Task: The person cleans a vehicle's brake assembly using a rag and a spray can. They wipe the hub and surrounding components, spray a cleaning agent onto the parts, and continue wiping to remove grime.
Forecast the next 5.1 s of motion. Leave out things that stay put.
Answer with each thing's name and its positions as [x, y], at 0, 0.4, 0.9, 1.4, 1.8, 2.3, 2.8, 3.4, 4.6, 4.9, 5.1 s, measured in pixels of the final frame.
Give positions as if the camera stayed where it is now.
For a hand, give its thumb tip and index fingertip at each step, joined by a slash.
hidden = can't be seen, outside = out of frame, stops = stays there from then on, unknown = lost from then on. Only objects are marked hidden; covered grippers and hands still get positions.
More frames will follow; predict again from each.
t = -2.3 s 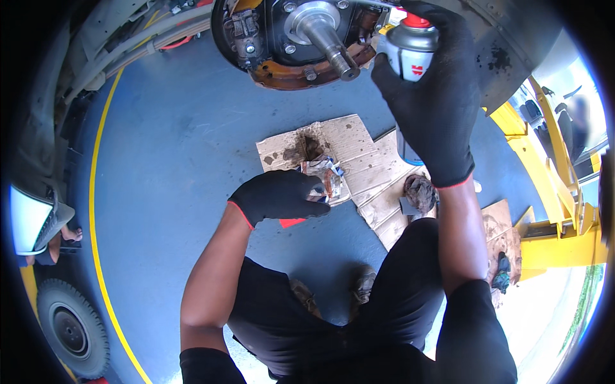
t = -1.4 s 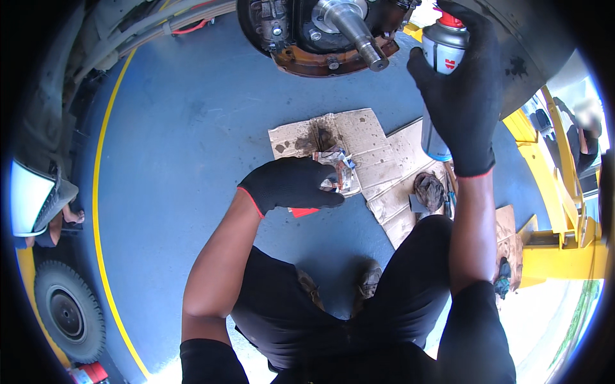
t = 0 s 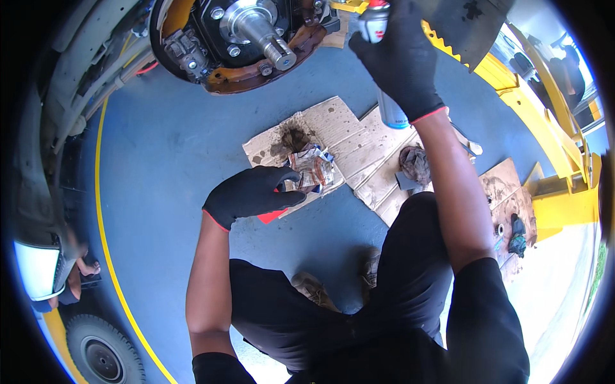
aerosol spray can: [383, 67] [378, 104] [371, 135] [304, 168] [322, 212] [313, 220] [306, 221] [310, 203] [210, 205] stops
red plastic cap: [272, 212] [255, 135] [215, 128] [259, 133] [302, 189] [304, 198] [288, 206] [289, 192] [186, 204] [194, 198] [191, 201]
left hand: [301, 201]/[295, 182] [244, 108]/[259, 108] [191, 114]/[197, 102] [265, 115]/[264, 120] [315, 199]/[297, 173] [310, 207]/[300, 188] [300, 216]/[293, 200] [299, 211]/[292, 181] [196, 206]/[186, 194] [200, 197]/[188, 190] [182, 185]/[174, 174]
right hand: [369, 30]/outside [339, 68]/[342, 41] [337, 131]/[326, 104] [273, 165]/[260, 122] [304, 215]/[294, 171] [304, 230]/[307, 205] [300, 226]/[301, 204] [311, 216]/[310, 189] [304, 176]/[304, 158] [312, 177]/[311, 168] [333, 171]/[336, 157]

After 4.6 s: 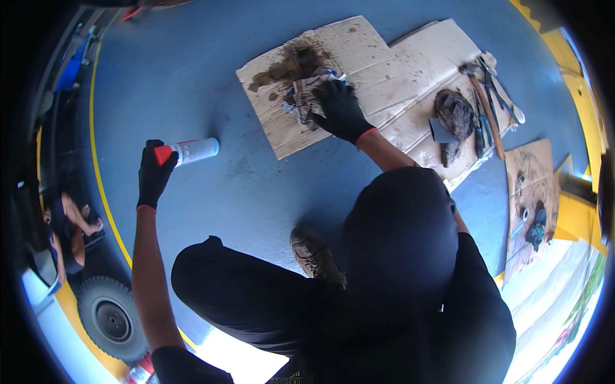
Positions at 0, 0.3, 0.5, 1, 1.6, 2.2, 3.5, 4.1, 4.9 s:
red plastic cap: [163, 155] [173, 146] [169, 150] stops
patterned multicolored rag: [312, 98] [312, 101] [334, 96] [402, 90] stops
dirty gray-brown rag: [454, 113] [454, 113] [454, 113] [454, 113] [454, 111] hidden outside [193, 3] [193, 13]
blue-handled screwdriver: [479, 134] [479, 134] [479, 134] [478, 119] [456, 117] hidden hidden hidden outside
left hand: [177, 155]/[166, 142] [181, 143]/[169, 135] [157, 134]/[150, 121] [162, 126]/[156, 118] [193, 194]/[189, 161] unknown
right hand: [311, 112]/[312, 89] [322, 114]/[320, 103] [350, 109]/[355, 91] [472, 125]/[480, 126] [451, 120]/[460, 120] [552, 39]/outside unknown

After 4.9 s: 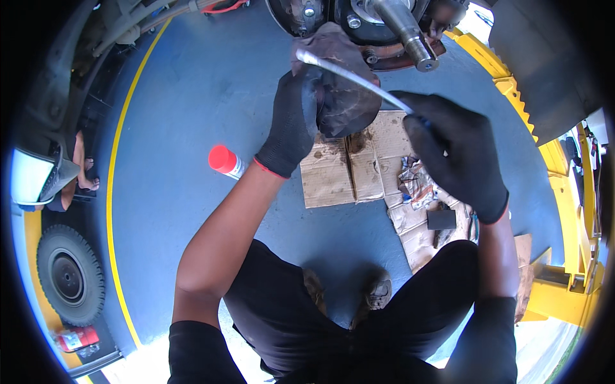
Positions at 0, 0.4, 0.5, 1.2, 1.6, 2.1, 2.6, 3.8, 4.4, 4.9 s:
dirty gray-brown rag: [338, 82] [336, 75] [334, 73] [338, 67] [340, 63] [338, 66] [373, 74] [387, 91] [402, 91] [398, 84]
blue-handled screwdriver: [399, 104] [368, 86] [363, 80] [359, 74] [358, 75] [357, 76] hidden [394, 82] [411, 85] [397, 85]
left hand: [324, 73]/[337, 72] [330, 61]/[346, 73] [322, 64]/[334, 77] [329, 67]/[336, 80] [340, 71]/[336, 74] [342, 78]/[339, 77] [367, 86]/[368, 92] [372, 77]/[394, 84] [387, 80]/[406, 80] [396, 90]/[413, 87]
right hand: [428, 121]/[414, 93] [384, 99]/[371, 73] [378, 104]/[368, 73] [374, 97]/[364, 69] [374, 96]/[357, 69] [372, 95]/[362, 71] [411, 108]/[403, 84] [417, 110]/[407, 93] [420, 110]/[417, 98] [409, 103]/[406, 93]

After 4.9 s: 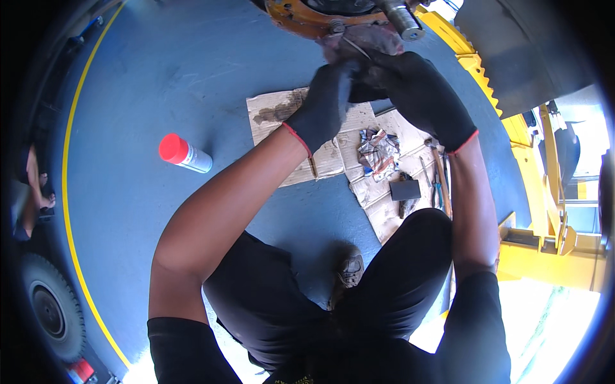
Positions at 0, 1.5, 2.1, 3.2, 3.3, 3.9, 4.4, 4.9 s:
dirty gray-brown rag: [363, 56] [377, 65] [378, 58] [395, 55] [407, 54] [382, 61] [343, 103] [417, 47]
blue-handled screwdriver: [367, 56] [405, 60] [411, 51] hidden hidden [408, 69] [402, 168] [408, 159]
left hand: [364, 61]/[381, 59] [370, 72]/[383, 70] [370, 74]/[380, 60] [390, 59]/[402, 52] [384, 56]/[393, 50] [370, 60]/[382, 65] [338, 86]/[347, 96] [339, 64]/[358, 62]
right hand: [380, 74]/[375, 63] [414, 70]/[405, 60] [427, 71]/[419, 59] [424, 66]/[421, 60] [433, 63]/[431, 55] [414, 80]/[406, 69] [396, 163]/[396, 161] [400, 56]/[408, 37]

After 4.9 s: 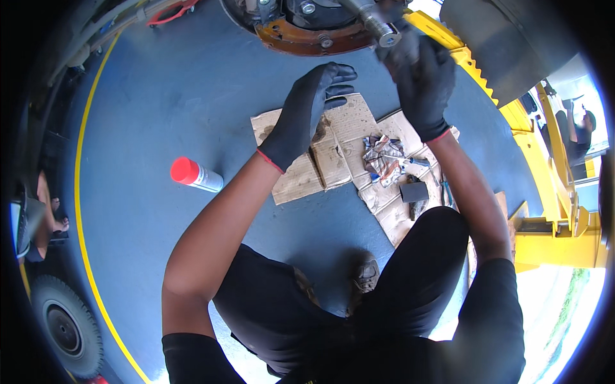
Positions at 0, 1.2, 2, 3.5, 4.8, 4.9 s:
dirty gray-brown rag: [402, 50] [342, 54] [369, 46] [314, 54] [290, 22] [304, 28]
left hand: [330, 77]/[348, 73] [311, 83]/[328, 90] [318, 96]/[332, 102] [308, 103]/[318, 108] [289, 131]/[283, 127] [285, 133]/[279, 130]
right hand: [387, 62]/[392, 42] [361, 58]/[354, 43] [381, 48]/[370, 28] [317, 64]/[314, 52] [299, 36]/[314, 16] [303, 38]/[319, 22]

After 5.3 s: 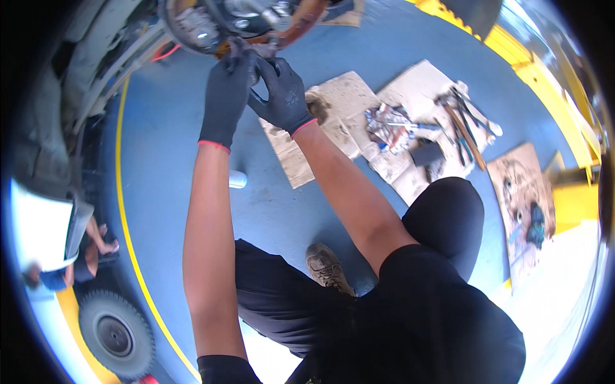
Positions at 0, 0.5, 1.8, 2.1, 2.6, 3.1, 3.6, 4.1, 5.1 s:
dirty gray-brown rag: [250, 51] [275, 54] [258, 40] [261, 41] [244, 40] [256, 42] [248, 35] [225, 27] [212, 7]
blue-handled screwdriver: [419, 126] [424, 130] [283, 45] [281, 48] [269, 53] [262, 63] [257, 68] [237, 52] [275, 32]
left hand: [254, 53]/[258, 51] [273, 49]/[278, 42] [271, 42]/[250, 30] [271, 51]/[264, 37] [259, 53]/[261, 39] [257, 54]/[256, 36] [248, 47]/[243, 31] [233, 33]/[203, 19] [222, 22]/outside
right hand: [252, 90]/[259, 62] [429, 130]/[428, 124] [303, 58]/[304, 40] [305, 57]/[307, 45] [297, 61]/[298, 46] [287, 71]/[287, 59] [281, 83]/[286, 67] [266, 66]/[267, 51] [313, 64]/[311, 42]

